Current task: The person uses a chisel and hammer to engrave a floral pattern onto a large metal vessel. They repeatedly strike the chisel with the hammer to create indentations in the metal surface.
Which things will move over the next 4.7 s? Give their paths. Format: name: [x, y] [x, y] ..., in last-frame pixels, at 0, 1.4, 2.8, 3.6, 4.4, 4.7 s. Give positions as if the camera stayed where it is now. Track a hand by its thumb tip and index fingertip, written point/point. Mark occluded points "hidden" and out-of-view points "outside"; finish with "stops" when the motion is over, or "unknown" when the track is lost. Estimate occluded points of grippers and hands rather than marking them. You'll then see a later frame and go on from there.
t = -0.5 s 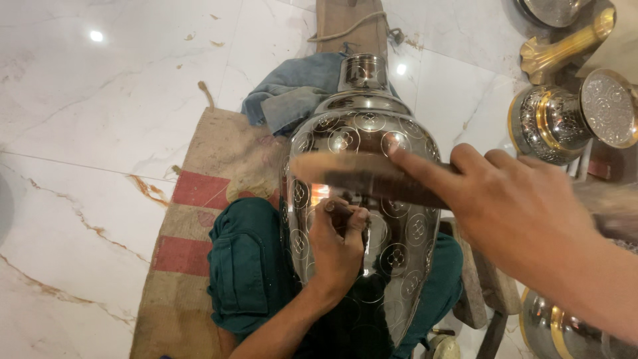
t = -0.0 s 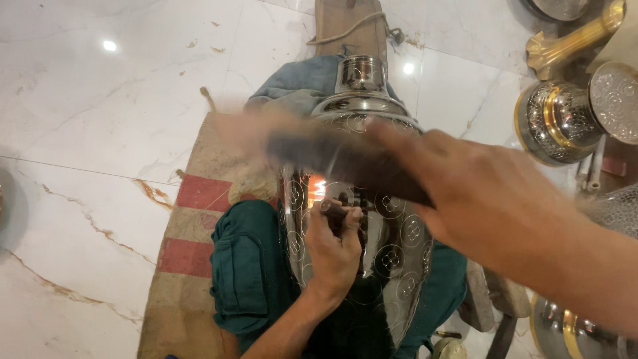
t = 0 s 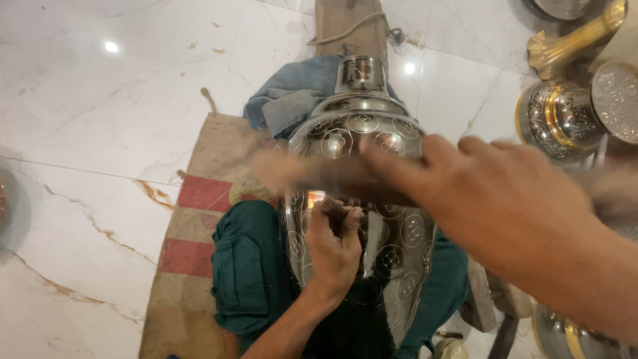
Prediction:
flat wooden mallet: [369, 177] [463, 233] [387, 172] [376, 158] [512, 194] [487, 268]
small metal chisel: [335, 211] [403, 208] [344, 220] [339, 219] [390, 214] [410, 239]
left hand: [357, 211]/[344, 206] [398, 231]/[419, 216] [361, 226]/[349, 214] [357, 219]/[344, 209] [387, 233]/[399, 206] [392, 252]/[416, 235]
right hand: [432, 191]/[368, 140] [470, 267]/[508, 236] [469, 219]/[421, 171] [437, 207]/[414, 141] [495, 258]/[500, 204] [461, 277]/[493, 266]

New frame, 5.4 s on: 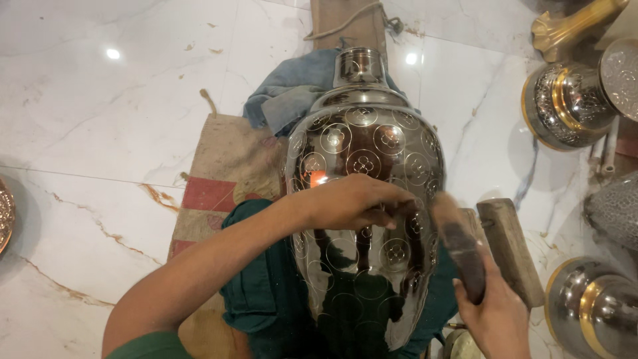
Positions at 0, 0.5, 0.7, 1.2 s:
flat wooden mallet: [461, 247] [503, 225] [465, 208] [389, 173]
small metal chisel: [405, 207] [401, 208] [389, 200] [344, 209]
left hand: [395, 227]/[420, 201] [385, 225]/[408, 199] [383, 220]/[396, 191] [362, 216]/[351, 204]
right hand: [457, 286]/[480, 243] [482, 260]/[505, 216] [501, 249]/[505, 190] [465, 200]/[421, 143]

